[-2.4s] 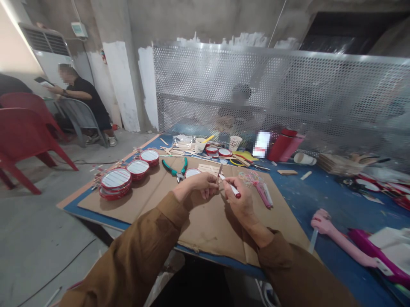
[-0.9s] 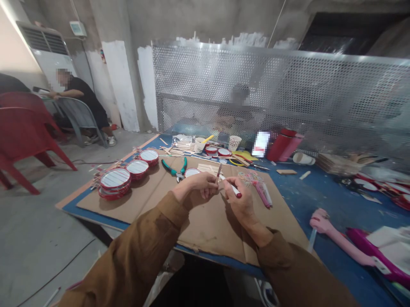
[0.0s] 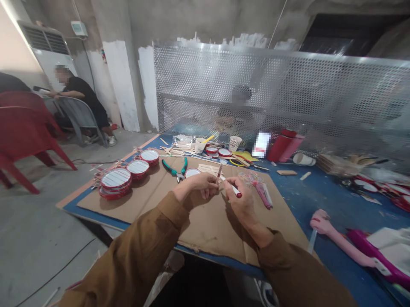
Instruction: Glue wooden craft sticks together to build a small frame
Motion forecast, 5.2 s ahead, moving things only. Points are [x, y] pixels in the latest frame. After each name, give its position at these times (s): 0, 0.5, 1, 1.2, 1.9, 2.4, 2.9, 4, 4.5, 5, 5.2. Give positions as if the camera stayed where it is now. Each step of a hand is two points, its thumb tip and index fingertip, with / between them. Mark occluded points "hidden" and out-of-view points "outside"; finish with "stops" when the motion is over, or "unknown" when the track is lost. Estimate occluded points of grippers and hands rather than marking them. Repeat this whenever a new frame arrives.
white marker with red end: [231, 186] [231, 187] [230, 186] [231, 186] [232, 186] [246, 181] [236, 191] hidden hidden hidden hidden
small wooden craft stick frame piece: [218, 176] [218, 176] [218, 176] [218, 176] [218, 176] [219, 175] [218, 175] [224, 180] [226, 182] [231, 180] [227, 183]
left hand: [221, 189]/[217, 190] [220, 188]/[217, 190] [223, 190]/[216, 191] [221, 189]/[217, 190] [220, 191]/[217, 191] [221, 189]/[217, 190] [221, 184]/[217, 190] [228, 185]/[223, 191] [228, 193]/[222, 196] stops
right hand: [226, 182]/[224, 186] [225, 182]/[224, 186] [224, 182]/[223, 186] [224, 182]/[223, 186] [227, 181]/[226, 185] [240, 175]/[237, 179] [229, 191]/[231, 189] [227, 180]/[225, 186] [228, 180]/[226, 187] [230, 180]/[232, 191] [226, 183]/[229, 192]

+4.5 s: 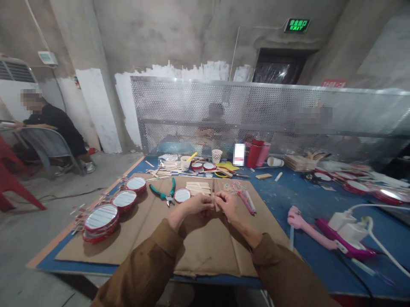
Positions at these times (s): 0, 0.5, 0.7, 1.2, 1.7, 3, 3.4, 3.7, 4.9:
left hand: [216, 208]/[212, 212] [218, 206]/[213, 210] [216, 208]/[212, 211] [214, 211]/[214, 214] [213, 210]/[216, 210] [211, 213]/[210, 213] stops
right hand: [214, 197]/[214, 203] [216, 196]/[219, 206] [213, 199]/[217, 207] [213, 199]/[217, 207] [212, 201]/[216, 209] [210, 204]/[213, 211] [210, 205]/[213, 211] [210, 204]/[213, 211] [213, 200]/[216, 206]

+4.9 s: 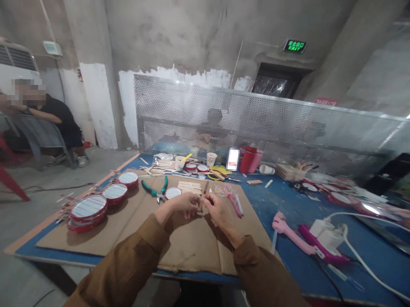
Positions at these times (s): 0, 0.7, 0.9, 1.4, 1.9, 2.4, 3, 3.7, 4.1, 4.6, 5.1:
small wooden craft stick frame piece: [204, 196] [201, 207] [201, 205] [201, 204] [201, 204] [199, 198] stops
right hand: [203, 198]/[206, 205] [212, 194]/[213, 200] [213, 198]/[214, 199] [214, 204]/[212, 202] [215, 203]/[213, 205] [213, 194]/[210, 189] [206, 197]/[206, 200] [207, 196]/[206, 196] [205, 198]/[204, 195] stops

